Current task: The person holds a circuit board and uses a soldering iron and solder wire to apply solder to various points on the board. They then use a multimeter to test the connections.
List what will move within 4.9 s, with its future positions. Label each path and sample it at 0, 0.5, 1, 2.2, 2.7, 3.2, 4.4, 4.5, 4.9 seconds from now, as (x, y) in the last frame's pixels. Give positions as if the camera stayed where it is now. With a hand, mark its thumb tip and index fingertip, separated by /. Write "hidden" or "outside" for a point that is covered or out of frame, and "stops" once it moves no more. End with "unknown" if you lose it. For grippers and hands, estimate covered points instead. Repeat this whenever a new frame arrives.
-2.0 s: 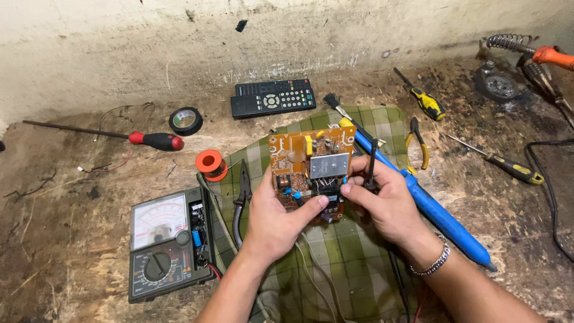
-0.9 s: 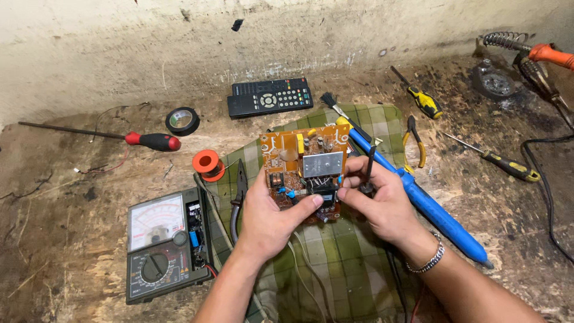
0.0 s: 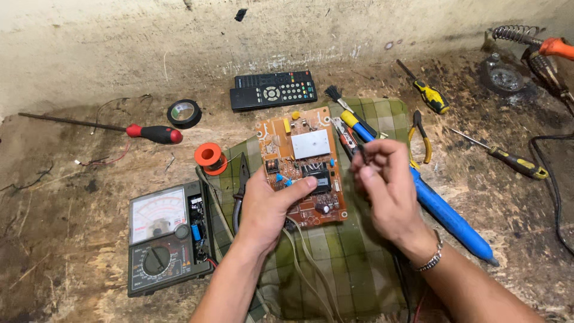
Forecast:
circuit board, brown and green: (302, 168) (293, 167) (294, 167) (295, 166) (317, 182) (324, 183) (331, 179) stops
screwdriver with black and pale yellow handle: (366, 165) (350, 168) (347, 165) (380, 141) (423, 162) stops
left hand: (319, 183)/(304, 167) (318, 179)/(297, 165) (315, 180)/(294, 167) (315, 185)/(295, 169) (329, 202)/(317, 182) (331, 206)/(322, 179) (334, 210)/(323, 178) stops
right hand: (368, 165)/(365, 146) (362, 167)/(347, 151) (358, 169)/(349, 162) (380, 150)/(385, 127) (351, 165)/(346, 141) (355, 163)/(355, 152) (375, 155)/(369, 155) (364, 160)/(360, 156) (366, 159)/(362, 159)

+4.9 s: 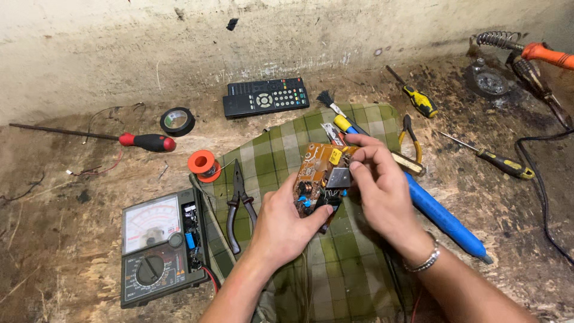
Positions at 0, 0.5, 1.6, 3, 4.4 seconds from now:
circuit board, brown and green: (324, 181) (323, 181) (323, 181) (309, 181) (312, 203)
left hand: (328, 212)/(318, 179) (328, 211)/(307, 176) (324, 213)/(316, 183) (322, 203)/(306, 179) (256, 185)/(266, 159)
right hand: (357, 162)/(353, 162) (359, 160)/(359, 161) (357, 162)/(354, 162) (350, 164)/(361, 131) (348, 183)/(334, 184)

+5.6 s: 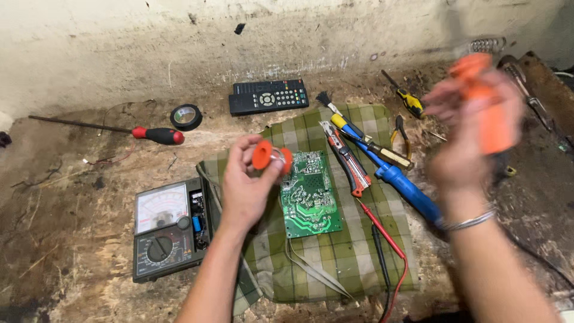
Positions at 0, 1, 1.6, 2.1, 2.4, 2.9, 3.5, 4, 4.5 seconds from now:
orange solder wire spool: (272, 158) (272, 163) (278, 166) (280, 167) (277, 165) (282, 166) (288, 168) stops
orange soldering iron: (475, 79) (395, 160) (386, 164) stops
left hand: (280, 165)/(260, 139) (277, 172)/(270, 159) (284, 176)/(275, 162) (285, 176)/(275, 164) (282, 175)/(274, 162) (286, 175)/(278, 162) (290, 175)/(283, 160) stops
right hand: (476, 93)/(478, 73) (402, 144)/(393, 152) (389, 148)/(386, 158) stops

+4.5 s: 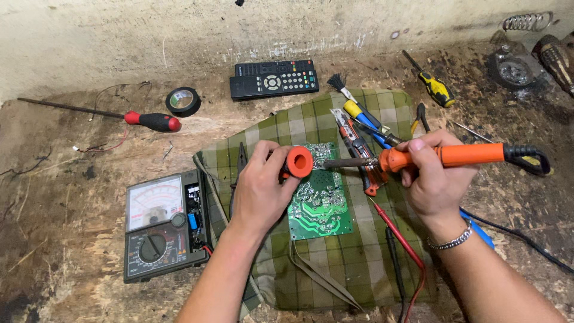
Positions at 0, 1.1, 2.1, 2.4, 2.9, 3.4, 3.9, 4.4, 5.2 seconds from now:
right hand: (415, 142)/(410, 152) (413, 142)/(409, 152) (410, 142)/(401, 153) (409, 142)/(401, 154) (410, 144)/(403, 155) (407, 149)/(400, 157) stops

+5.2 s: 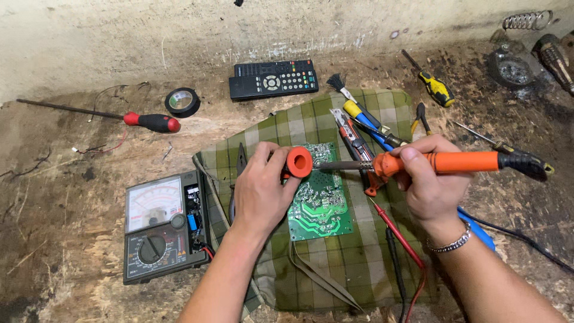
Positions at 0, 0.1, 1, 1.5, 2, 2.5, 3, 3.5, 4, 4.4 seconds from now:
orange solder wire spool: (297, 163) (299, 164) (309, 167) (306, 166) (267, 154) (275, 157) (278, 158) stops
orange soldering iron: (402, 164) (402, 164) (359, 163) (376, 159) (409, 153) (408, 158) stops
left hand: (296, 173)/(287, 155) (299, 173)/(288, 154) (332, 180)/(315, 165) (325, 187)/(308, 158) (279, 162)/(267, 146) (285, 167)/(274, 152) (287, 167)/(278, 152) stops
right hand: (406, 148)/(398, 156) (408, 148)/(401, 157) (341, 179)/(344, 155) (361, 164)/(365, 152) (419, 139)/(415, 148) (418, 141)/(418, 153) (416, 139)/(416, 156) stops

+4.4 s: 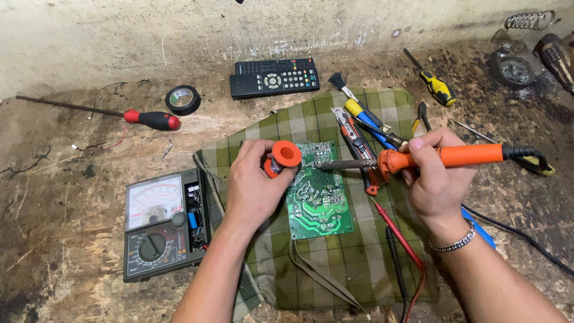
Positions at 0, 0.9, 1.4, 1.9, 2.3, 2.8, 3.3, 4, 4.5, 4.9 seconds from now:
orange solder wire spool: (283, 158) (285, 159) (287, 159) (287, 158) (284, 157) (284, 157) (299, 161) (304, 160) (290, 157) (289, 161)
orange soldering iron: (406, 160) (407, 159) (406, 159) (405, 159) (404, 161) (405, 161) (394, 144) (389, 152) (450, 130) (433, 135)
left hand: (290, 169)/(281, 154) (293, 169)/(282, 154) (294, 168)/(283, 153) (296, 167)/(284, 153) (293, 164)/(283, 151) (293, 165)/(281, 151) (318, 174)/(302, 160) (320, 178)/(308, 155) (302, 167)/(291, 148) (300, 167)/(292, 153)
right hand: (415, 141)/(416, 155) (416, 140)/(415, 153) (415, 141)/(415, 155) (414, 142)/(412, 154) (412, 143)/(409, 158) (414, 142)/(414, 159) (383, 157)/(381, 131) (367, 161)/(372, 146) (467, 115)/(461, 127) (445, 120)/(440, 126)

